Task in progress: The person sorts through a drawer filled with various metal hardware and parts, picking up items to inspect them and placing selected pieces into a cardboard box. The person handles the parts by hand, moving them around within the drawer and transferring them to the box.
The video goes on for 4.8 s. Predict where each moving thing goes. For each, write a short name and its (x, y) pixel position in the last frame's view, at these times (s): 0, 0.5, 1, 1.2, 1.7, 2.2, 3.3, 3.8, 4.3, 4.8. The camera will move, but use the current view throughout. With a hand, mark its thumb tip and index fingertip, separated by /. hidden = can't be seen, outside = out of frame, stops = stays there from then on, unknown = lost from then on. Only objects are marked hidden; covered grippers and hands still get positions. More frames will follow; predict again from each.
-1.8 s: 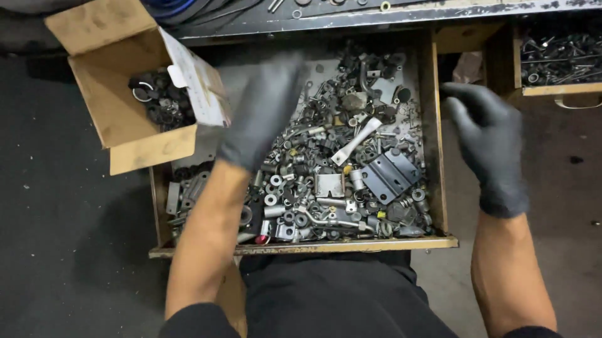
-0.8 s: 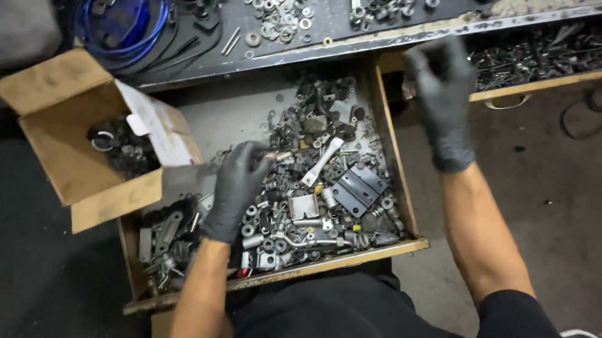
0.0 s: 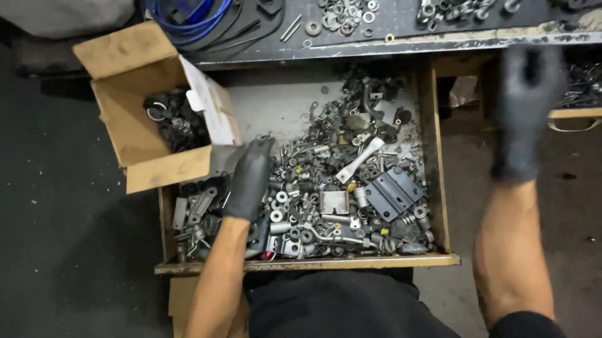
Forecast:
flat silver lever with flared ends: (360, 160) (360, 160) (360, 160) (360, 160) (360, 160) (360, 160) (360, 160) (360, 160) (368, 161) (380, 164)
left hand: (262, 158)/(274, 138) (283, 150)/(281, 148) (308, 189)/(302, 172) (295, 188)/(297, 179) (294, 134)/(292, 118) (300, 129)/(296, 119) (287, 164)/(296, 156) (289, 176)/(284, 164) (292, 154)/(291, 139) (298, 156)/(303, 145)
right hand: (527, 40)/(523, 43) (347, 138)/(343, 126) (324, 139)/(321, 134) (354, 39)/(358, 41) (369, 96)/(363, 85) (355, 128)/(347, 116) (310, 136)/(303, 125) (318, 148)/(316, 141) (322, 153)/(320, 143) (328, 202)/(328, 190)

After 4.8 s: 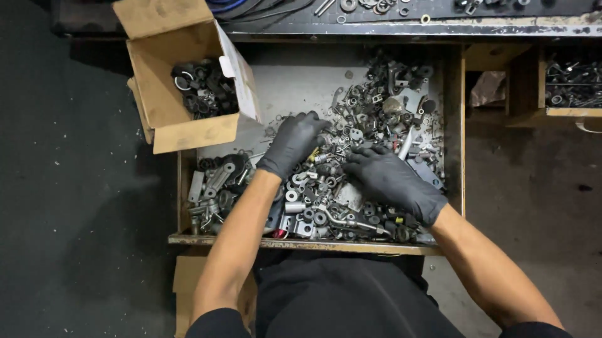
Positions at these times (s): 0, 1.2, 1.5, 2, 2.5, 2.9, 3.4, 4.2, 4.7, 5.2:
small round metal fitting: hidden hidden hidden (340, 152) (351, 173) (360, 177) hidden hidden hidden hidden
red plastic cap: hidden hidden hidden hidden hidden hidden hidden hidden (347, 182) (359, 178)
left hand: (318, 138)/(324, 127) (287, 157)/(272, 159) (292, 159)/(282, 156) (329, 152)/(337, 145) (345, 175)/(350, 163) (355, 176)/(357, 183) (375, 229)/(372, 224) (304, 143)/(314, 140) (337, 174)/(343, 178) (351, 177)/(350, 162)
right hand: (348, 183)/(348, 172) (336, 145)/(329, 141) (332, 152)/(327, 147) (340, 164)/(339, 144) (352, 187)/(347, 164) (365, 177)/(353, 180) (504, 211)/(496, 180) (445, 186)/(442, 160) (336, 200)/(343, 165) (358, 186)/(352, 170)

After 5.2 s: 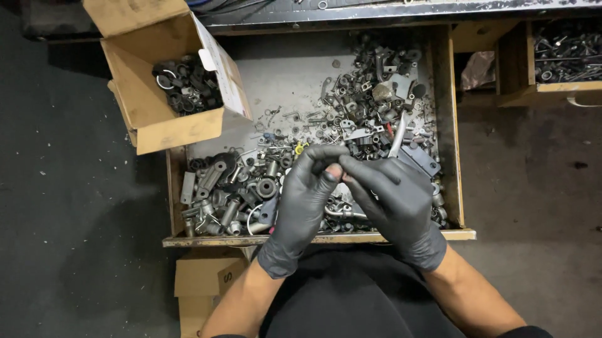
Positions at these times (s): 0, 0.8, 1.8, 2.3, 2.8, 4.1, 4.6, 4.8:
red plastic cap: (348, 166) (367, 158) (378, 156) (373, 154) (368, 153) (390, 173) (430, 160) hidden
silver hex nut: hidden (364, 166) (374, 165) (372, 168) (370, 170) (363, 184) (365, 164) (367, 167)
left hand: (340, 166)/(339, 150) (373, 171)/(357, 157) (377, 172)/(366, 156) (369, 169)/(373, 157) (365, 175)/(372, 173) (377, 189)/(355, 188) (364, 172)/(354, 156) (361, 173)/(363, 155)
right hand: (348, 175)/(340, 158) (377, 150)/(374, 153) (389, 146)/(382, 155) (373, 140)/(366, 152) (373, 140)/(367, 152) (393, 176)/(396, 172) (433, 164)/(444, 168) (528, 172)/(548, 176)

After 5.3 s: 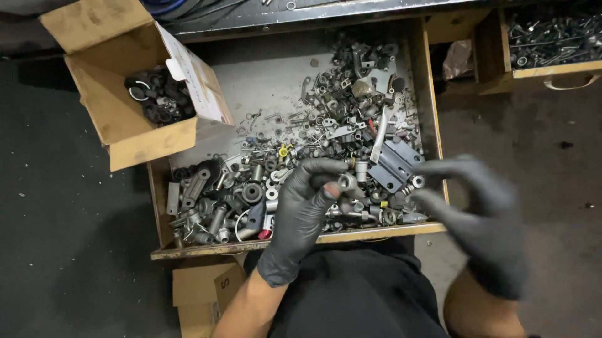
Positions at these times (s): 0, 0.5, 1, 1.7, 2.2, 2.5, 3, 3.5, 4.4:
silver hex nut: (345, 182) (342, 174) (338, 154) (347, 169) (283, 125) (294, 127) hidden hidden hidden
long steel bolt: hidden hidden outside (361, 171) (463, 64) outside hidden hidden hidden
left hand: (340, 187)/(342, 172) (349, 181)/(343, 163) (318, 156)/(347, 152) (340, 172)/(341, 158) (288, 134)/(291, 121) (297, 141)/(292, 119) (288, 163)/(275, 165) (302, 155)/(291, 126) (314, 85)/(316, 74)
right hand: (427, 185)/(433, 164) (354, 179)/(355, 157) outside (358, 185)/(363, 158) (451, 79)/(452, 72) outside (519, 8)/outside (316, 99)/(315, 96) (386, 79)/(390, 59)

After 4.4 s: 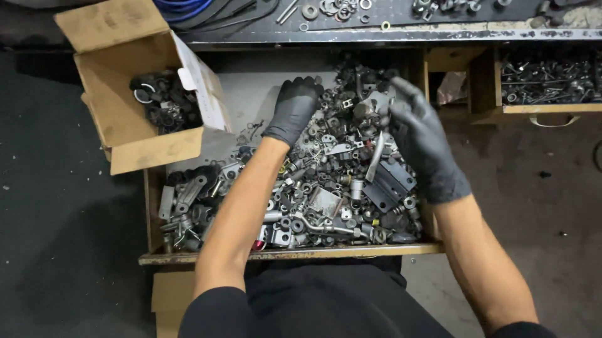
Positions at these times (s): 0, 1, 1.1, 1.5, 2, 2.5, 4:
bunch of thin screws: hidden hidden hidden (347, 148) (370, 174) (373, 173) hidden
left hand: (316, 100)/(319, 90) (297, 122)/(300, 114) (298, 120)/(301, 111) (335, 141)/(340, 118) (315, 131)/(316, 118) (330, 132)/(327, 128) (321, 140)/(321, 137)
right hand: (387, 104)/(392, 85) (314, 125)/(316, 125) (315, 126)/(318, 123) (347, 139)/(339, 132) (374, 159)/(360, 161) (393, 146)/(368, 159) (375, 168)/(362, 177)

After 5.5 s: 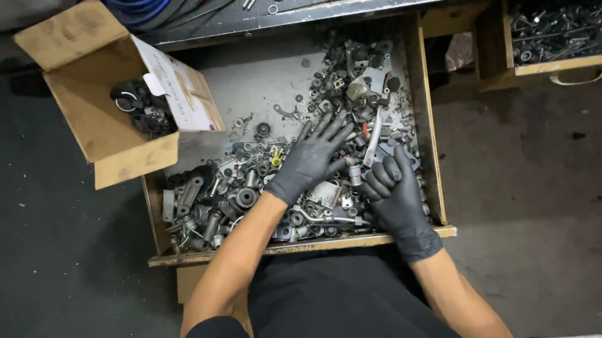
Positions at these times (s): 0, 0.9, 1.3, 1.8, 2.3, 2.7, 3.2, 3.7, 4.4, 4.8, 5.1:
small tan block: hidden (269, 93) (259, 96) (245, 99) stops
left hand: (352, 165)/(351, 126) (257, 110)/(269, 75) (279, 114)/(284, 85) (327, 113)/(318, 78) (346, 131)/(333, 106) (361, 104)/(357, 67) (282, 73)/(280, 67) (290, 84)/(281, 78) (340, 141)/(330, 125) (352, 163)/(356, 151) (329, 147)/(337, 139)
right hand: (401, 146)/(398, 179) (400, 146)/(403, 178) (401, 145)/(400, 176) (397, 146)/(396, 180) (394, 146)/(392, 180) (397, 146)/(394, 178) (394, 148)/(392, 180) (408, 146)/(367, 143) (451, 153)/(380, 132) (455, 126)/(432, 157) (585, 9)/(567, 38)

